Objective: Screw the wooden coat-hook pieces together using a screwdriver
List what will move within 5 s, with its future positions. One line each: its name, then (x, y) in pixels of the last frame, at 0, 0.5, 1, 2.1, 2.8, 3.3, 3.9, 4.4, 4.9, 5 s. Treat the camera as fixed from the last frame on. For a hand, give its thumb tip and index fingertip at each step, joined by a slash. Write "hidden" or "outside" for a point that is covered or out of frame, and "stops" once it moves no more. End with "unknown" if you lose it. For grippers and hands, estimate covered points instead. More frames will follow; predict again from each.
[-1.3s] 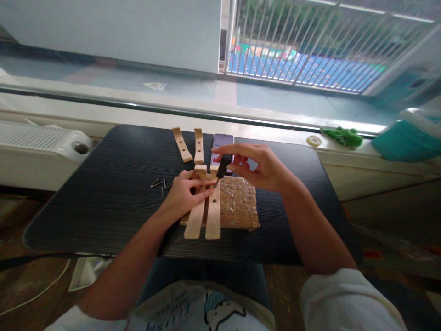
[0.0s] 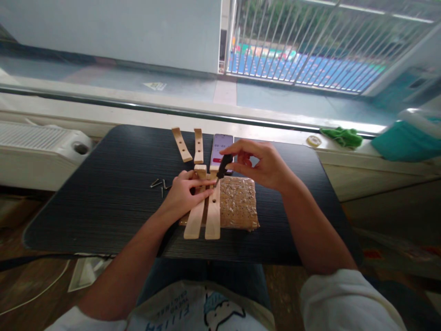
right hand: (226, 166)/(220, 156) (221, 167)/(225, 158) (220, 167)/(229, 159) (219, 167)/(220, 159) (230, 166)/(216, 160) (225, 168)/(218, 162) (220, 169)/(219, 160) (217, 171)/(226, 162) (216, 169)/(226, 159) (218, 169)/(223, 155)

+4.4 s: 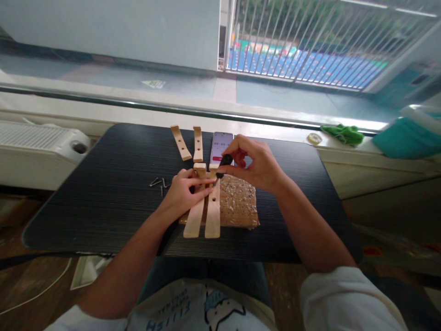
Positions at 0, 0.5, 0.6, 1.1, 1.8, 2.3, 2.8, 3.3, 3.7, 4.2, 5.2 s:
right hand: (217, 169)/(225, 160) (216, 168)/(226, 157) (217, 167)/(222, 153) (216, 169)/(218, 161) (219, 168)/(220, 160) (229, 163)/(216, 154) (224, 163)/(215, 155) (218, 167)/(224, 157) (216, 168)/(230, 161) (217, 166)/(222, 155) (228, 162)/(213, 159)

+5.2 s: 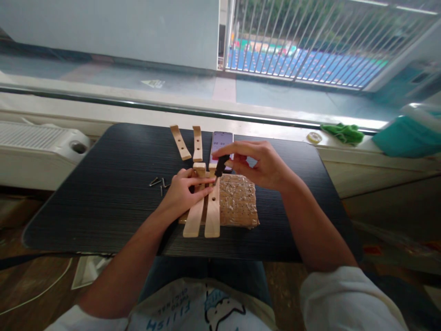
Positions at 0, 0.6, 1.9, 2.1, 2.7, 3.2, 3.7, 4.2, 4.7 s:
right hand: (228, 161)/(212, 158) (223, 161)/(216, 155) (214, 164)/(229, 161) (214, 164)/(228, 160) (218, 165)/(219, 160) (227, 164)/(218, 158) (226, 163)/(212, 157) (218, 165)/(216, 156) (214, 167)/(219, 159)

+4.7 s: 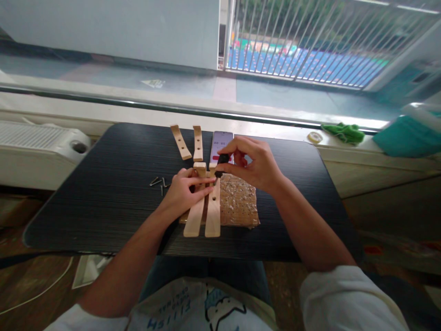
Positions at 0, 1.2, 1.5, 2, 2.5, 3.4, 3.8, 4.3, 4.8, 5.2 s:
right hand: (215, 167)/(220, 158) (212, 166)/(219, 157) (216, 166)/(220, 161) (228, 164)/(222, 158) (227, 164)/(214, 156) (217, 168)/(224, 160) (215, 166)/(228, 160) (215, 164)/(230, 159) (214, 165)/(228, 159) (214, 164)/(222, 157)

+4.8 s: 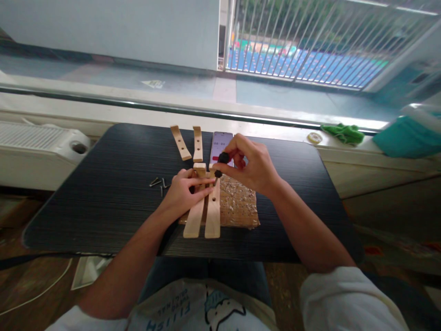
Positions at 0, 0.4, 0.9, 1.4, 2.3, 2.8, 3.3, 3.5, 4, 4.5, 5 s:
right hand: (213, 166)/(228, 160) (214, 164)/(222, 158) (225, 163)/(220, 157) (226, 165)/(217, 157) (225, 162)/(210, 154) (221, 165)/(211, 155) (217, 170)/(217, 160) (215, 169)/(219, 160) (212, 169)/(224, 162) (212, 167)/(222, 158) (220, 166)/(218, 161)

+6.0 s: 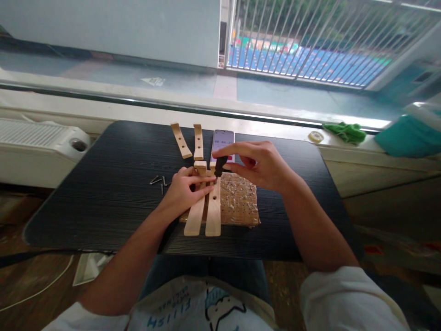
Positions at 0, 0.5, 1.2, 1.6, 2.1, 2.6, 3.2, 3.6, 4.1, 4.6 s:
right hand: (226, 164)/(211, 157) (225, 163)/(214, 155) (217, 166)/(218, 156) (214, 166)/(221, 157) (212, 165)/(224, 159) (213, 164)/(216, 152) (229, 163)/(218, 155) (227, 163)/(218, 154) (229, 162)/(209, 153) (223, 164)/(212, 155)

